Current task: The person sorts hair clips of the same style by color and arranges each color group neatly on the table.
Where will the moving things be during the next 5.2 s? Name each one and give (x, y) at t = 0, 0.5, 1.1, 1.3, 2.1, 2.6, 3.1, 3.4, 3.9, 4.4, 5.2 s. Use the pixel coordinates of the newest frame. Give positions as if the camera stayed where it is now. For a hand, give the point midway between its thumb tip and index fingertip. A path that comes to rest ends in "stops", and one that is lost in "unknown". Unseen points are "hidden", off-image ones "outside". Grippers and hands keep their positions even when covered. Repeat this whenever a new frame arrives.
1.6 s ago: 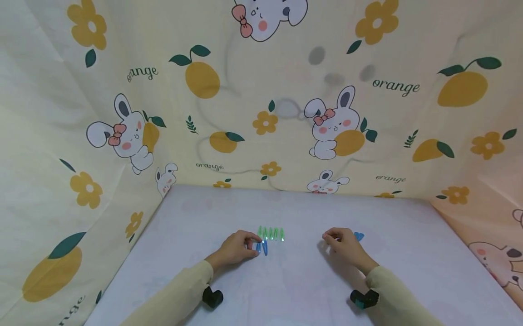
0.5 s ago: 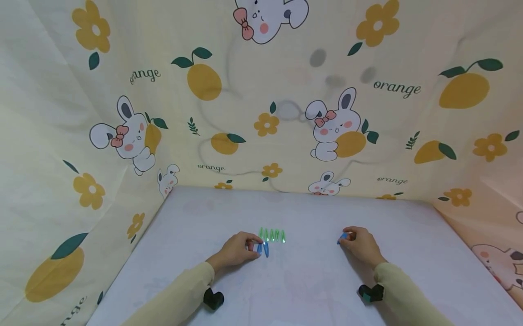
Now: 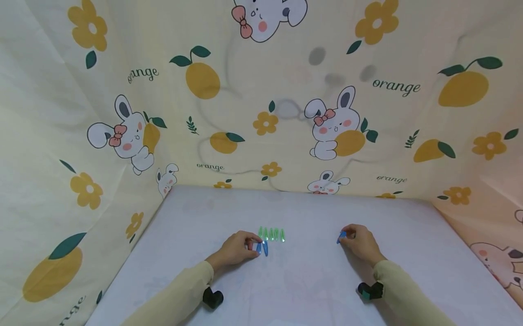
blue snap hair clip: (342, 236) (340, 237) (340, 237) (341, 237) (331, 235) (320, 240) (306, 249) (298, 250) (284, 250) (271, 250) (270, 249)
right hand: (346, 237) (347, 235) (346, 232) (345, 231) (333, 229) (321, 234) (309, 241) (300, 241) (287, 241) (277, 243) (276, 242)

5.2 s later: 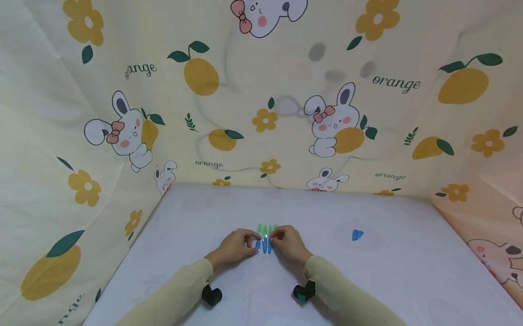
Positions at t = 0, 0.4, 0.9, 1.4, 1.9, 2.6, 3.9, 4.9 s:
right hand: (275, 239) (274, 240) (282, 231) (298, 224) (310, 224) (332, 220) (369, 229) (362, 235)

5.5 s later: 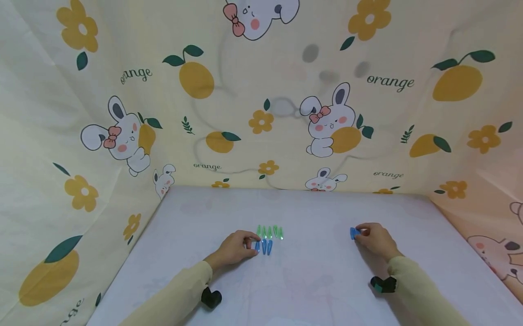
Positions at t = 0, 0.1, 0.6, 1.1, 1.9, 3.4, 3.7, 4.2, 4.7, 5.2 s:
blue snap hair clip: (357, 233) (356, 233) (355, 232) (357, 233) (344, 226) (286, 246) (279, 246) stops
right hand: (362, 233) (361, 234) (357, 234) (359, 234) (346, 225) (290, 245) (283, 246) (279, 247) stops

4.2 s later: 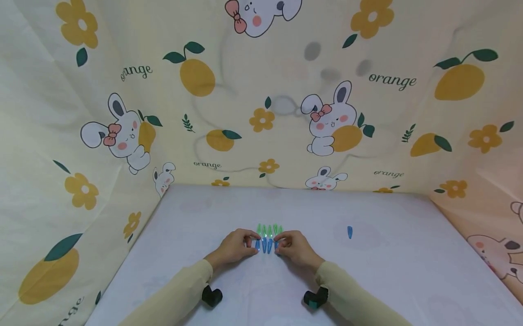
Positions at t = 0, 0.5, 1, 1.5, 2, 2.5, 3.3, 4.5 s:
right hand: (279, 245) (279, 246) (279, 247) (281, 244) (287, 241) (300, 234) (332, 226) (356, 229)

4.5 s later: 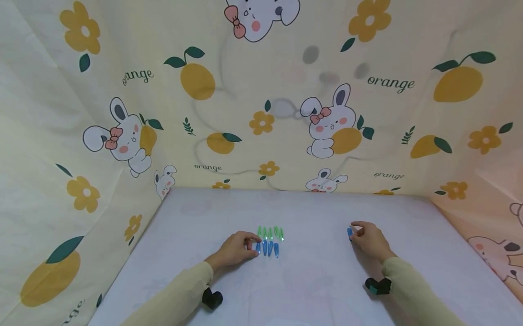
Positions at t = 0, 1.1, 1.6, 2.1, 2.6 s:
blue snap hair clip: (350, 234) (323, 237) (303, 242) (283, 245) (282, 247)
right hand: (357, 232) (327, 236) (307, 241) (288, 245) (286, 248)

